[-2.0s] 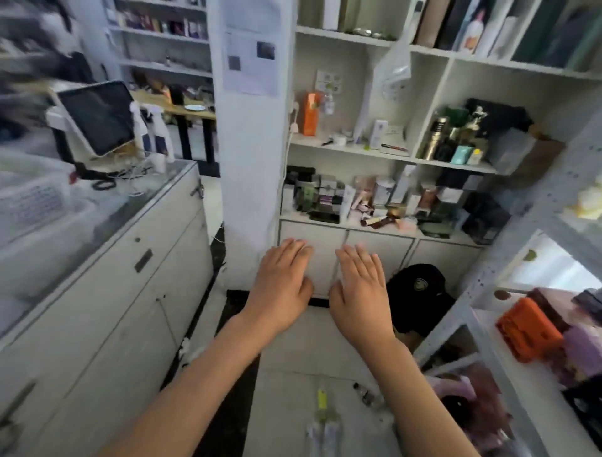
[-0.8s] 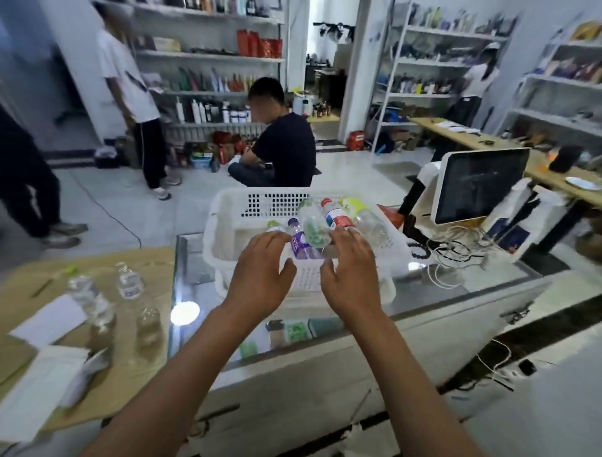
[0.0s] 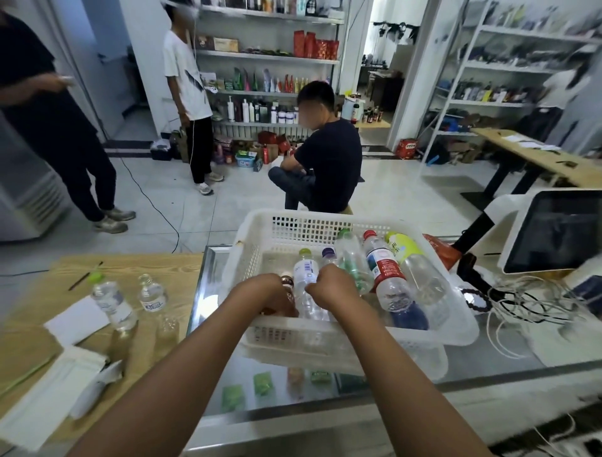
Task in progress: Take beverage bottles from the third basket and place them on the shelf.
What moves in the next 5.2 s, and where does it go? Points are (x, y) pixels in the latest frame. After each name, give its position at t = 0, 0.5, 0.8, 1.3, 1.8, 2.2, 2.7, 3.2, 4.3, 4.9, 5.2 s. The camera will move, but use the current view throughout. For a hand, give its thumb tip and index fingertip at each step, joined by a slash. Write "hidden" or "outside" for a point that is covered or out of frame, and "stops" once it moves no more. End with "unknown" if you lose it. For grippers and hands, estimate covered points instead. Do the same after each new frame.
brown Nescafe coffee bottle: (286, 286) (277, 261) (269, 245) (266, 233) (271, 218) (323, 211) (565, 287) hidden hidden hidden hidden
clear water bottle with lime cap and pale blue label: (307, 285) (307, 285) (291, 282) (283, 282) (306, 256) (377, 226) outside hidden hidden hidden hidden
left hand: (297, 313)/(281, 308) (289, 282)/(274, 268) (283, 264)/(265, 252) (279, 256)/(261, 241) (286, 244)/(264, 225) (338, 245)/(317, 219) (567, 353)/(539, 285) unknown
right hand: (309, 288)/(318, 286) (307, 290)/(317, 284) (293, 286)/(310, 291) (270, 295)/(298, 293) (297, 265)/(317, 265) (357, 242)/(363, 248) outside unknown

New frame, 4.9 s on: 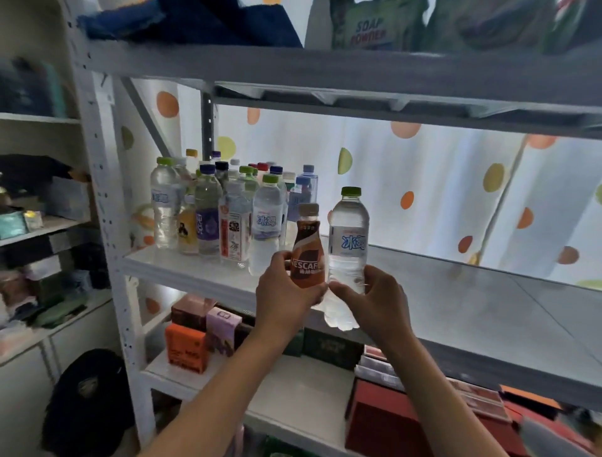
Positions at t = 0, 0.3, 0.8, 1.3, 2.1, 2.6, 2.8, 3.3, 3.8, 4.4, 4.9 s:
brown Nescafe coffee bottle: (307, 254) (326, 241) (316, 234) (301, 223) (298, 224) hidden hidden hidden hidden hidden hidden
clear water bottle with lime cap and pale blue label: (346, 258) (366, 234) (355, 221) (346, 222) (344, 223) (303, 220) (302, 219) (308, 217) hidden hidden hidden
left hand: (331, 284)/(297, 252) (346, 263)/(315, 244) (325, 255)/(302, 239) (304, 243)/(292, 241) (299, 256)/(297, 255) (282, 274)/(283, 268) (273, 276)/(275, 264) (256, 302)/(252, 281) outside unknown
right hand: (329, 278)/(343, 269) (353, 254)/(362, 247) (345, 240)/(349, 235) (336, 240)/(341, 238) (327, 246)/(346, 236) (289, 245)/(305, 232) (288, 244)/(300, 231) (280, 271)/(280, 252) outside unknown

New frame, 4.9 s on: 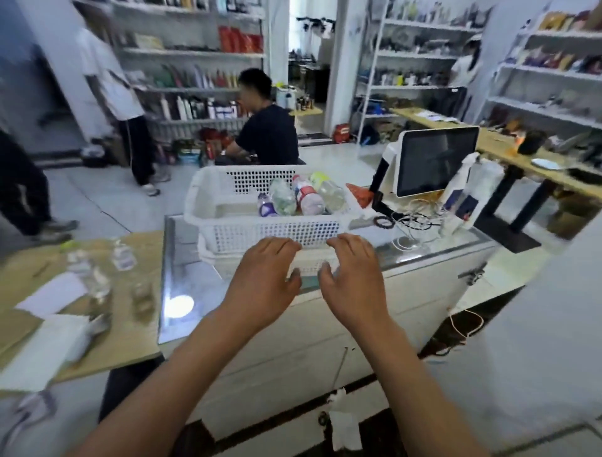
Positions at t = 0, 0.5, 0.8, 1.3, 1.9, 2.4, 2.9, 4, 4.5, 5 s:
water bottle with purple cap and purple label: (267, 207) (267, 207) (267, 207) (267, 207) (266, 207) (262, 206) (256, 157) (353, 144) outside hidden
water bottle with green cap and dark green label: (282, 197) (282, 197) (282, 197) (282, 197) (275, 199) (279, 175) (283, 163) (407, 186) outside hidden
left hand: (297, 275)/(297, 251) (261, 203)/(257, 187) (247, 185)/(244, 176) (246, 203)/(251, 201) (275, 219)/(271, 225) (272, 216)/(256, 216) (267, 180)/(248, 173) (357, 180)/(343, 156) (572, 365)/(561, 294) unknown
right hand: (326, 265)/(330, 244) (295, 213)/(293, 199) (281, 190)/(280, 177) (270, 195)/(279, 190) (266, 191)/(276, 189) (284, 168)/(275, 172) (285, 160)/(276, 161) (370, 188)/(392, 186) outside unknown

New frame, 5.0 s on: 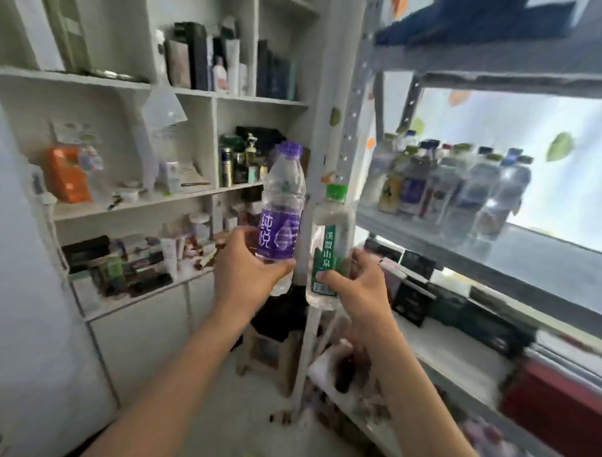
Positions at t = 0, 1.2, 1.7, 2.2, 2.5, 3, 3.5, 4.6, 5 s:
water bottle with purple cap and purple label: (279, 221) (505, 216) (500, 210) (500, 207) (498, 206) (498, 206) (498, 206) (498, 206) hidden
water bottle with green cap and dark green label: (329, 248) (570, 223) (579, 219) (583, 218) (577, 205) (543, 204) (534, 201) (560, 212) hidden
left hand: (297, 263)/(263, 232) (521, 246)/(491, 224) (511, 237)/(487, 220) (503, 236)/(488, 231) (534, 247)/(528, 233) (537, 253)/(545, 238) (532, 253)/(540, 229) (371, 265)/(368, 241) (142, 384)/(114, 352)
right hand: (316, 278)/(328, 258) (539, 244)/(558, 232) (546, 241)/(564, 227) (551, 239)/(574, 227) (545, 222)/(567, 213) (517, 220)/(530, 208) (513, 218)/(517, 209) (395, 268)/(382, 253) (164, 356)/(145, 331)

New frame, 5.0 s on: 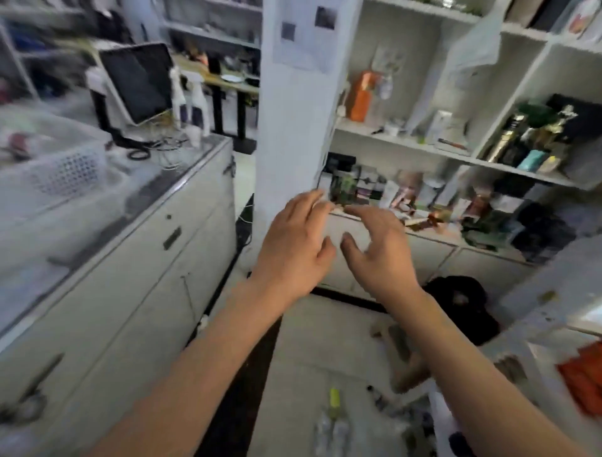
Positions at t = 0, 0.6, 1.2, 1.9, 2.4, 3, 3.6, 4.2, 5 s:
oolong tea bottle with brown cap and orange label: hidden (19, 160) (19, 160) (19, 160) (37, 167) (29, 161) outside outside (252, 120)
water bottle with red cap and red-white label: hidden (24, 139) (24, 139) (12, 133) (20, 142) (16, 129) (3, 101) (24, 82) (295, 124)
left hand: (325, 239)/(325, 206) (109, 201)/(95, 173) (11, 138)/outside (42, 163)/(31, 180) (43, 177)/(39, 180) (54, 169)/(48, 177) (2, 136)/outside outside (270, 160)/(250, 125)
right hand: (346, 237)/(348, 211) (137, 194)/(129, 173) (69, 128)/(58, 113) (17, 129)/(29, 130) (4, 137)/(17, 132) (4, 125)/(29, 135) outside/(13, 117) (7, 106)/(40, 95) (266, 156)/(298, 139)

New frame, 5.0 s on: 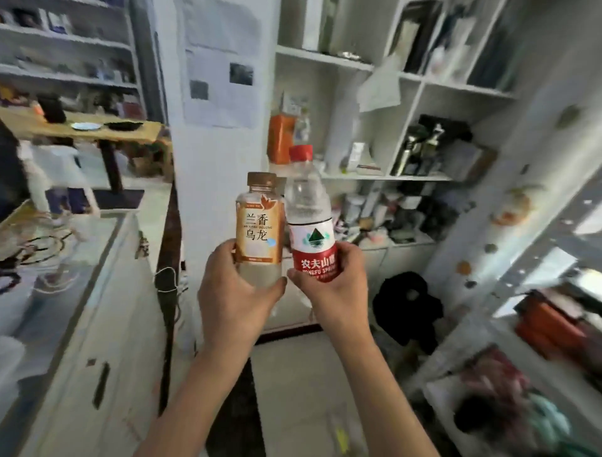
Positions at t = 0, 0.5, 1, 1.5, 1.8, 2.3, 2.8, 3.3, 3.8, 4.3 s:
oolong tea bottle with brown cap and orange label: (260, 239) outside outside outside outside outside outside outside outside outside
water bottle with red cap and red-white label: (312, 229) outside outside outside outside outside outside outside outside outside
left hand: (293, 278)/(248, 242) outside/(586, 301) outside outside outside outside outside outside outside outside
right hand: (288, 276)/(325, 248) outside outside outside outside outside outside outside outside outside

